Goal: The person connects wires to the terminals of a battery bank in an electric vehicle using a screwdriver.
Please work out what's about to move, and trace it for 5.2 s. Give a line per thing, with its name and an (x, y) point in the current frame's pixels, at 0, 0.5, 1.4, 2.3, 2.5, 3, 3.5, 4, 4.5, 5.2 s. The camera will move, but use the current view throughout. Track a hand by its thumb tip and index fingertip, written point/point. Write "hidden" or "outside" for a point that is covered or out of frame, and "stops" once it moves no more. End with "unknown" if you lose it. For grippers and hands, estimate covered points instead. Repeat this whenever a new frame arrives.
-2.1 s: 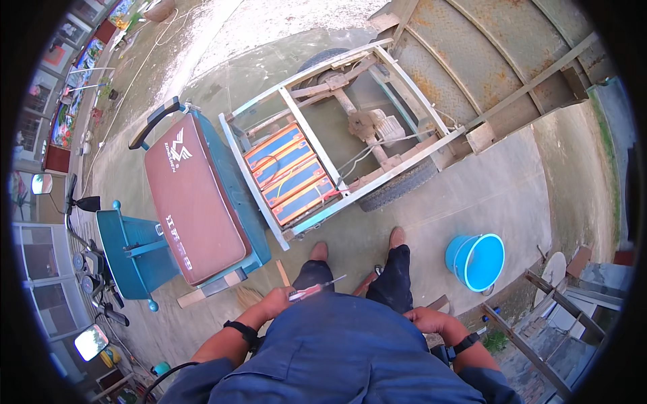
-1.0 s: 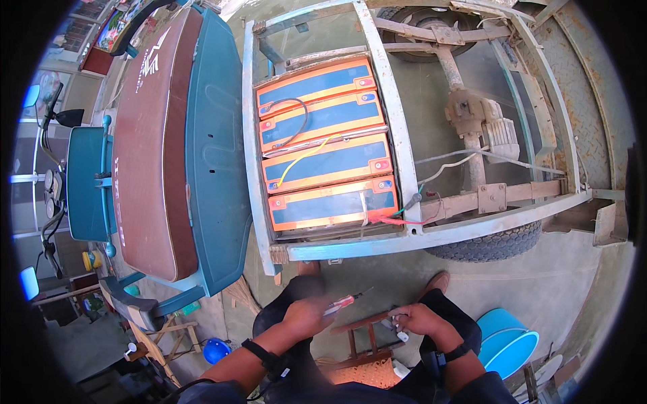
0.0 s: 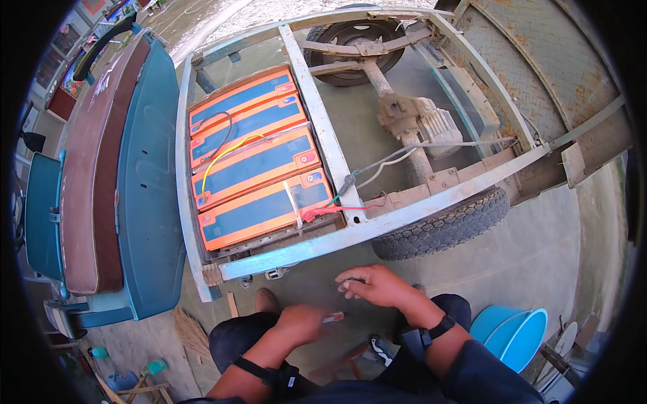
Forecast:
red and white screwdriver: (333, 317) (322, 326) (261, 315) stops
left hand: (328, 329)/(327, 315) (317, 337)/(310, 321) (258, 329)/(251, 314) (256, 326)/(248, 312) stops
right hand: (346, 285)/(338, 280) (359, 286)/(350, 284) (420, 269)/(412, 265) (417, 266)/(409, 262) (417, 266)/(409, 261) (415, 267)/(409, 264) (416, 267)/(408, 262) stops

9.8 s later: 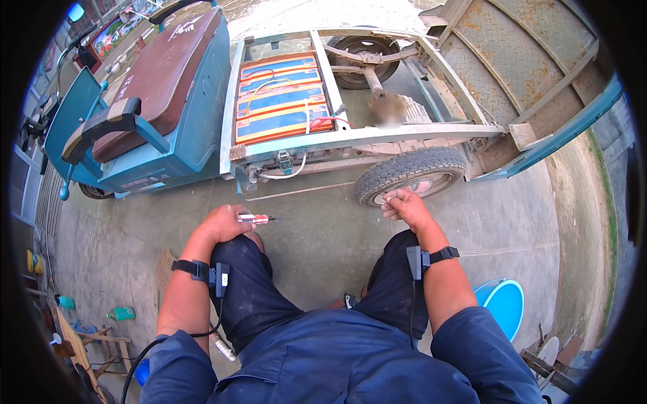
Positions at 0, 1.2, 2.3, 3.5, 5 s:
red and white screwdriver: (256, 219) (256, 218) (256, 218) (207, 193) (225, 85)
left hand: (253, 227)/(246, 218) (253, 227)/(244, 218) (255, 226)/(247, 218) (213, 191)/(198, 179) (230, 81)/(217, 67)
right hand: (388, 197)/(383, 199) (389, 197)/(383, 199) (389, 199)/(385, 198) (365, 151)/(359, 152) (254, 105)/(255, 113)

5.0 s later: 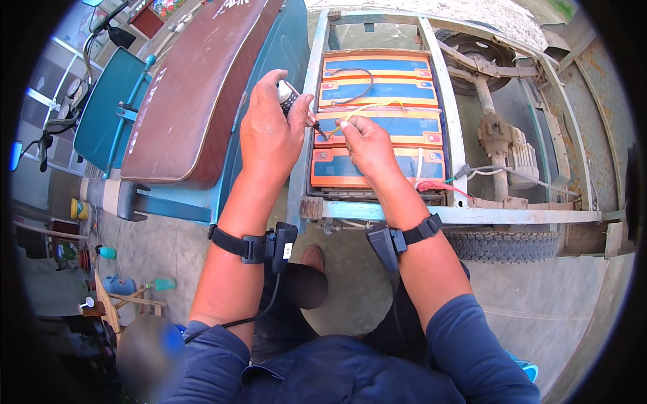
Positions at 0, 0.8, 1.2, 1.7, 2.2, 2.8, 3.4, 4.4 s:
red and white screwdriver: (297, 106) (309, 103) (298, 108) (305, 103) stops
left hand: (307, 98)/(283, 75) (316, 102)/(313, 77) (307, 95)/(291, 75) (311, 94)/(297, 62) stops

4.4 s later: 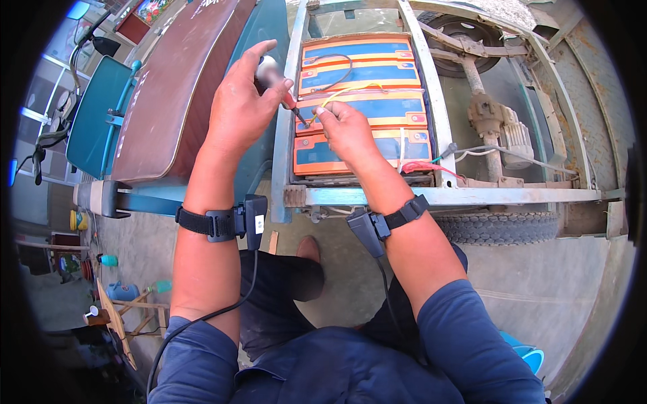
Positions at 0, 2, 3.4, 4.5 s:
left hand: (284, 85)/(268, 47) (284, 76)/(265, 52) (305, 141)/(301, 120) (305, 138)/(299, 120)

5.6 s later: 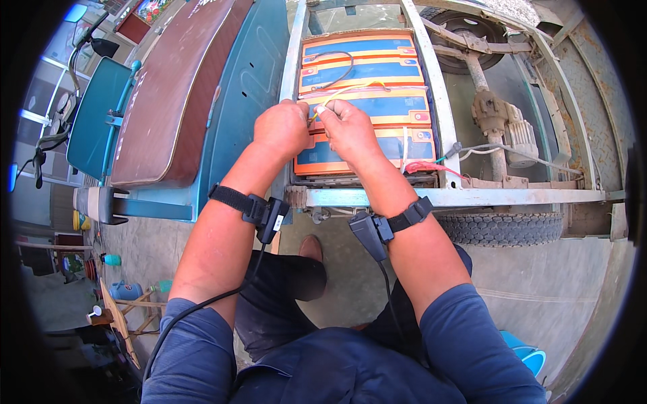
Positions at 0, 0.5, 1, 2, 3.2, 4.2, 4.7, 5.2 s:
yellow jumper wire: (338, 93) (338, 94) (339, 97) (455, 77) (440, 71) (427, 104) stops
left hand: (308, 130)/(300, 120) (304, 128)/(295, 125) (301, 133)/(293, 134) (298, 131)/(290, 130) (300, 132)/(292, 132) (405, 115)/(401, 109) stops
right hand: (320, 111)/(320, 119) (319, 111)/(319, 119) (323, 106)/(320, 113) (448, 89)/(445, 106) (436, 78)/(439, 88) (434, 78)/(432, 87) stops

